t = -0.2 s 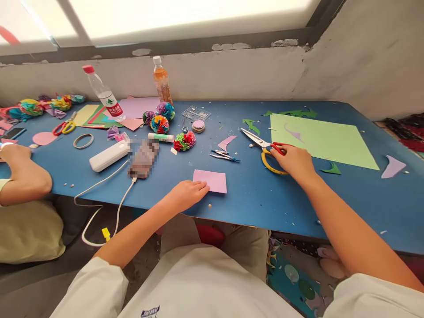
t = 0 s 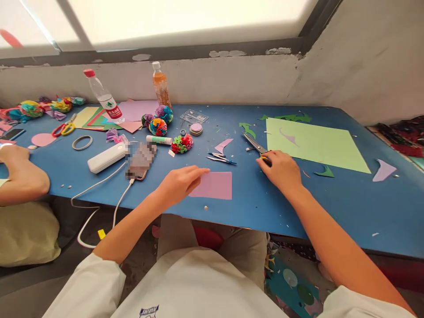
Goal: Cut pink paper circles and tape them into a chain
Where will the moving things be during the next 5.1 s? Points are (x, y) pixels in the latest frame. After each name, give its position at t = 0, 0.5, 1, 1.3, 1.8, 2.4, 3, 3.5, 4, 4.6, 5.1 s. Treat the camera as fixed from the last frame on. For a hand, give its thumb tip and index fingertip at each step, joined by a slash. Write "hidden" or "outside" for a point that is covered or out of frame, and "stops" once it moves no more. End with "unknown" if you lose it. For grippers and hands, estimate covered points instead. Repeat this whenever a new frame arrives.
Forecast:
folded pink paper: (212, 185) (204, 188) (207, 187) (206, 188) (205, 187) (204, 187) (204, 187) (205, 186) (205, 186) (205, 187) (200, 189)
blue and silver drawing compass: (221, 159) (229, 156) (207, 169) (198, 176) (190, 176) (189, 174) (187, 175) (187, 174) (186, 175) (198, 176) (186, 182)
left hand: (198, 174)/(208, 171) (194, 191)/(197, 189) (201, 201)/(206, 197) (194, 201)/(202, 201) (194, 200)/(201, 201) stops
right hand: (255, 158)/(256, 158) (240, 154)/(236, 152) (217, 165)/(213, 165) (208, 169)/(204, 172) (201, 169)/(197, 175) (203, 164)/(198, 172) (199, 167)/(195, 175) (198, 167)/(193, 175) (192, 167)/(188, 175) (212, 170)/(218, 177) (189, 174)/(201, 180)

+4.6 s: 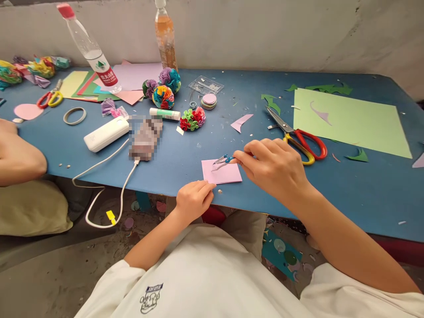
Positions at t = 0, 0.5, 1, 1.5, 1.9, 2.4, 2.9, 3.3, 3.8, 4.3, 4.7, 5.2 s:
blue and silver drawing compass: (225, 161) (209, 167) (220, 169) (236, 160) (236, 160) (233, 160) (227, 160) (235, 155) (229, 165) (244, 165) (252, 132) (261, 118)
left hand: (208, 187)/(214, 187) (208, 187)/(214, 188) (208, 188)/(214, 188) (208, 187)/(214, 188) (209, 187)/(215, 187) (209, 186)/(214, 186) (209, 187)/(215, 186) (209, 187)/(215, 187) (209, 187)/(215, 187) (209, 187)/(216, 187) (209, 187)/(215, 187) (219, 173)/(218, 166)
right hand: (237, 153)/(241, 161) (209, 158)/(221, 164) (222, 160)/(228, 163) (251, 152)/(243, 160) (259, 148)/(244, 158) (251, 147)/(237, 158) (232, 143)/(228, 154) (245, 143)/(246, 149) (234, 154)/(248, 161) (255, 148)/(258, 160) (274, 123)/(270, 127) (271, 122)/(272, 120)

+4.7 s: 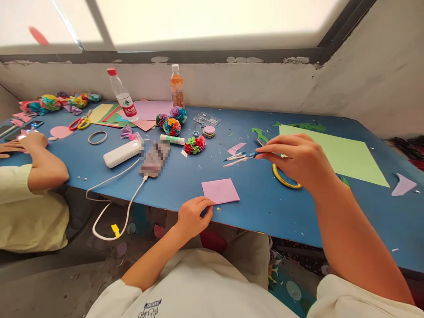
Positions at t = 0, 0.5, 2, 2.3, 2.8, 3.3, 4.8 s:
large red and yellow scissors: (278, 160) (283, 161) (242, 163) (241, 168) (240, 174) (239, 175) (243, 176)
folded pink paper: (220, 191) (220, 194) (200, 132) (207, 136) (204, 139) (203, 139) (218, 161)
blue and silver drawing compass: (241, 158) (249, 148) stops
left hand: (207, 203)/(213, 204) (217, 192)/(216, 185) (202, 135)/(200, 138) (209, 140)/(206, 143) (213, 143)/(209, 147) (213, 146)/(208, 149) (221, 171)/(221, 167)
right hand: (256, 152)/(254, 155) (259, 151)/(260, 150) (237, 173)/(233, 165) (231, 179)/(230, 169) (235, 182)/(231, 175) (231, 186)/(229, 177) (234, 183)/(235, 182)

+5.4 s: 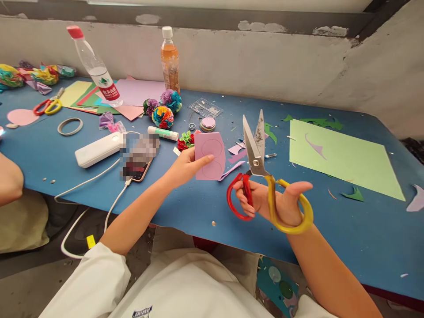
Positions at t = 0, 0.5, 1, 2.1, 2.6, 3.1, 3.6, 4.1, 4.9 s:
large red and yellow scissors: (260, 174) (273, 165) (265, 171) (246, 189) (243, 197) (247, 202) (245, 202) (250, 200) (251, 203)
folded pink paper: (210, 156) (208, 154) (209, 153) (213, 169) (214, 176) (215, 179) (214, 179) (213, 177) (205, 177)
left hand: (217, 154)/(215, 154) (216, 151)/(213, 148) (216, 144)/(215, 145) (221, 163)/(217, 163) (221, 172)/(211, 181) (223, 174)/(214, 184) (223, 173)/(215, 180) (224, 172)/(210, 179) (217, 174)/(206, 178)
right hand: (306, 181)/(231, 188) (323, 173)/(246, 184) (280, 186)/(240, 179) (235, 197)/(230, 192) (243, 210)/(235, 203) (229, 207)/(234, 208) (241, 219)/(238, 208) (234, 215)/(241, 207) unknown

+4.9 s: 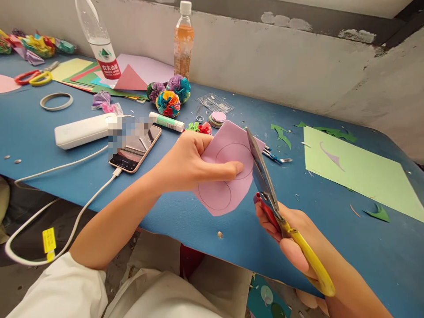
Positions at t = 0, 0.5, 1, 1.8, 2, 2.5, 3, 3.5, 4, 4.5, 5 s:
large red and yellow scissors: (272, 212) (272, 213) (273, 204) (276, 185) (286, 179) (340, 178) (334, 182) (306, 173) (269, 198) (265, 200) (266, 202)
folded pink paper: (225, 169) (215, 170) (214, 184) (218, 210) (221, 203) (265, 169) (250, 177) (227, 138) (219, 135) (228, 144) (224, 146)
left hand: (245, 166)/(226, 170) (231, 173)/(209, 169) (232, 188)/(215, 189) (239, 219)/(222, 211) (232, 210)/(220, 202) (275, 199)/(260, 181) (258, 187)/(249, 187) (251, 144)/(241, 150) (245, 140)/(237, 146) (254, 149)/(246, 155) (250, 147)/(245, 154)

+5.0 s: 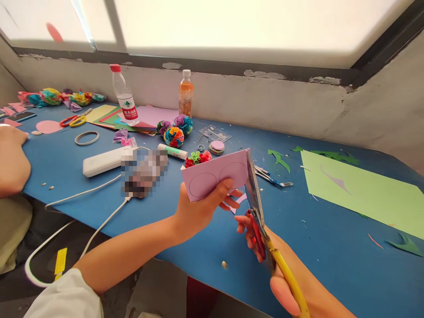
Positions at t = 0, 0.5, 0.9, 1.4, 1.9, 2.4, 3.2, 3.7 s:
large red and yellow scissors: (260, 226) (262, 222) (265, 226) (268, 227) (271, 226) (269, 225) (267, 224) (267, 232)
folded pink paper: (216, 175) (220, 179) (220, 180) (218, 175) (217, 167) (211, 164) (221, 175) (213, 176)
left hand: (234, 177)/(234, 182) (237, 183)/(239, 186) (240, 183)/(240, 187) (240, 182)/(237, 183) (233, 177)/(230, 181) (226, 178)/(219, 182) (236, 192)/(231, 195) (229, 195)/(220, 196)
right hand: (262, 254)/(233, 218) (247, 268)/(233, 218) (254, 226)/(236, 227) (267, 226)/(248, 234) (263, 221)/(254, 233) (259, 220)/(255, 238) (265, 240)/(252, 235) (268, 268)/(259, 245)

